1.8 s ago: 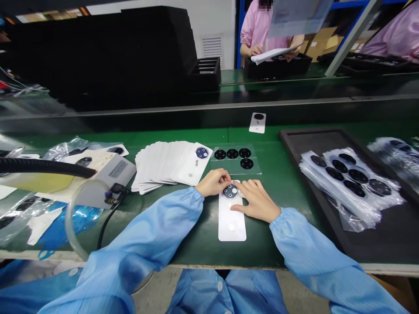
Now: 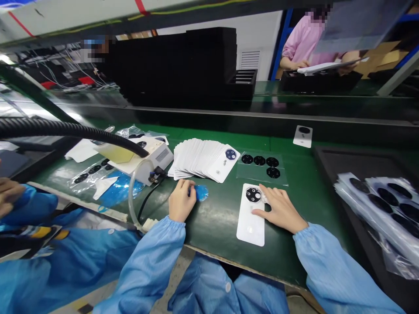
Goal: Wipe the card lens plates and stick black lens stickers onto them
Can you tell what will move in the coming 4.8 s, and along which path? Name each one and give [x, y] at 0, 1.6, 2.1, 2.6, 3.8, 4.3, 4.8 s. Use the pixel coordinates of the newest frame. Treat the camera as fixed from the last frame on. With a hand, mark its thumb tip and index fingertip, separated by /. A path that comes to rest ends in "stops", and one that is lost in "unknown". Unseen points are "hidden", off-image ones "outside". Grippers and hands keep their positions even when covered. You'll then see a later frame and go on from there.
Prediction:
white phone back plate: [252, 215] [88, 265] [84, 265] [135, 283] [266, 170] [268, 177] [270, 185]
white wiping cloth: hidden hidden hidden [269, 195] [353, 159] [379, 177] [349, 175]
left hand: [196, 186]/[195, 185] [56, 259]/[66, 252] [45, 260]/[58, 251] [111, 255]/[115, 232] [265, 140]/[252, 119] unknown

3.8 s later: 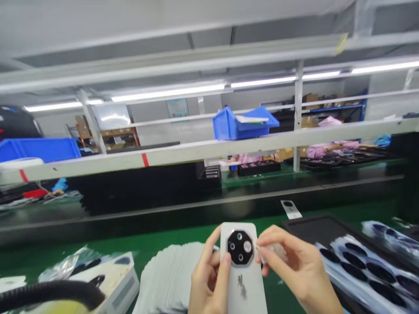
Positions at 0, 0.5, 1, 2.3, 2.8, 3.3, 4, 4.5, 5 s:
white phone back plate: [242, 275] [245, 283] [249, 291] hidden hidden [251, 285] hidden hidden outside
white wiping cloth: [275, 253] [284, 265] [279, 264] hidden hidden [265, 270] [269, 267] [249, 267] [285, 269]
right hand: [261, 249]/[256, 245] [269, 257]/[267, 265] [263, 264]/[262, 254] unknown

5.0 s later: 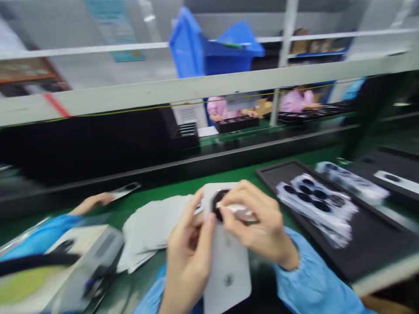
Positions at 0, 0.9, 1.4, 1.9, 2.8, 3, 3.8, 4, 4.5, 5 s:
white phone back plate: [226, 249] [210, 243] [209, 242] [208, 241] [198, 240] [201, 240] [215, 246] [215, 246] [212, 241] [200, 246]
white wiping cloth: [241, 212] [221, 216] [226, 217] [232, 219] [220, 227] [222, 229] [243, 232] [244, 236] [232, 233] [214, 230]
left hand: [198, 222]/[186, 199] [198, 232]/[185, 200] unknown

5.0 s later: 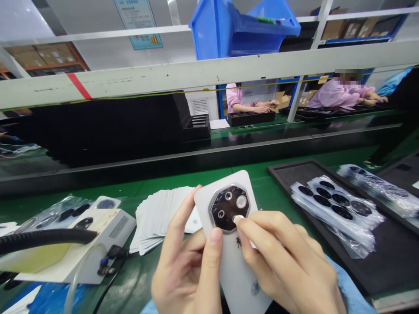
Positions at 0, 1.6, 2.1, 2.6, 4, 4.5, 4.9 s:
white phone back plate: [241, 247] [246, 253] [245, 254] [244, 254] [241, 253] stops
white wiping cloth: [252, 231] [281, 246] [251, 229] [299, 242] [296, 233] [298, 242] [260, 241]
left hand: [221, 216]/[192, 192] [234, 223]/[215, 196] unknown
right hand: [247, 236]/[237, 220] [259, 228]/[254, 222] [246, 229]/[236, 218] [264, 233]/[263, 230] [270, 228]/[269, 231] [267, 237]/[268, 238] [250, 236]/[239, 229]

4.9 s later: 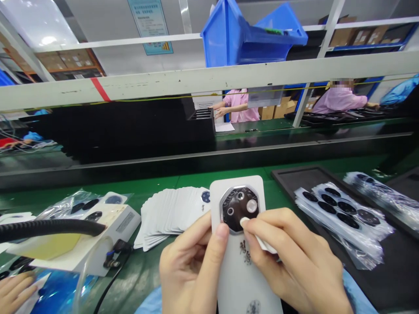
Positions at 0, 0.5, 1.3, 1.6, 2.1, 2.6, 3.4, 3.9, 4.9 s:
white phone back plate: [245, 250] [244, 253] [247, 259] [247, 262] [248, 264] [250, 265] [250, 264] [248, 230] [248, 261]
white wiping cloth: [263, 240] [301, 244] [311, 247] [312, 249] [314, 249] [315, 250] [315, 251] [280, 197] [260, 205]
left hand: [237, 221]/[230, 208] [229, 220]/[228, 204] [229, 218]/[231, 205] [229, 221]/[230, 208] [225, 219]/[227, 201] [226, 220]/[225, 197] [226, 220]/[224, 198] [237, 210]/[218, 187] [251, 202]/[247, 197]
right hand: [253, 235]/[243, 227] [266, 233]/[265, 231] [283, 238]/[285, 246] [282, 236]/[284, 244] [284, 238]/[285, 246] [288, 240]/[288, 247] [285, 238]/[286, 245] [277, 195]/[274, 193] [254, 209]/[255, 199]

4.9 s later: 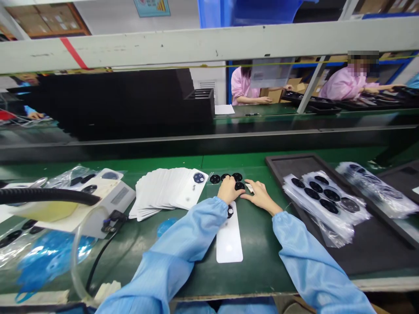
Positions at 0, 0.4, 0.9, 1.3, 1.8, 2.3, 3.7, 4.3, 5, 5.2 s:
white wiping cloth: [249, 188] [250, 188] [250, 188] [250, 188] [251, 188] [251, 188] [216, 211] [227, 205] [249, 196] [250, 197]
black round lens sticker: [240, 187] [241, 186] [236, 179] [194, 164] [183, 186] [177, 190] [204, 205] [208, 202] stops
left hand: [241, 184]/[237, 180] [242, 183]/[238, 178] [241, 179]/[238, 175] [188, 168]/[194, 143] [160, 189]/[182, 160] [153, 198]/[194, 165] [194, 222]/[227, 183] [189, 212]/[229, 190] [188, 206]/[223, 186] [188, 206]/[224, 187]
right hand: [244, 191]/[245, 182] [243, 191]/[245, 182] [243, 191]/[245, 182] [242, 192]/[245, 182] [242, 193]/[245, 183] [242, 193]/[244, 183] [211, 213]/[203, 206] [220, 202]/[224, 203] [254, 193]/[250, 199] [250, 194]/[249, 200]

